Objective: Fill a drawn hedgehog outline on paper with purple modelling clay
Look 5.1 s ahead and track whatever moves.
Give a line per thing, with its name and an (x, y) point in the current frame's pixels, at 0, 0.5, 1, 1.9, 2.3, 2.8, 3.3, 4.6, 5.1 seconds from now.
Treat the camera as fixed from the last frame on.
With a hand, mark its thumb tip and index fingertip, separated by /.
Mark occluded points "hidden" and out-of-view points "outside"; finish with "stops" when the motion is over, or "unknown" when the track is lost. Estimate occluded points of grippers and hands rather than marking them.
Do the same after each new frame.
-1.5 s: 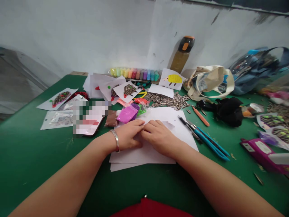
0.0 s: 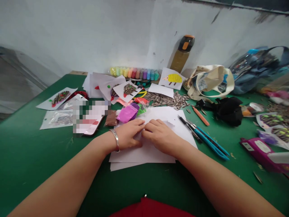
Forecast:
left hand: (142, 145)/(149, 134) (144, 144)/(151, 132) (141, 145)/(146, 132) (142, 144)/(146, 134) (142, 145)/(149, 131) (142, 145)/(149, 126) (142, 144)/(151, 127) (142, 145)/(147, 134) (142, 145)/(147, 134)
right hand: (146, 136)/(147, 138) (152, 128)/(148, 131) (160, 126)/(154, 128) (154, 142)/(148, 145) (155, 134)/(149, 136) (146, 132)/(143, 137) (143, 136)/(142, 138) (152, 134)/(146, 137) (151, 134)/(147, 137)

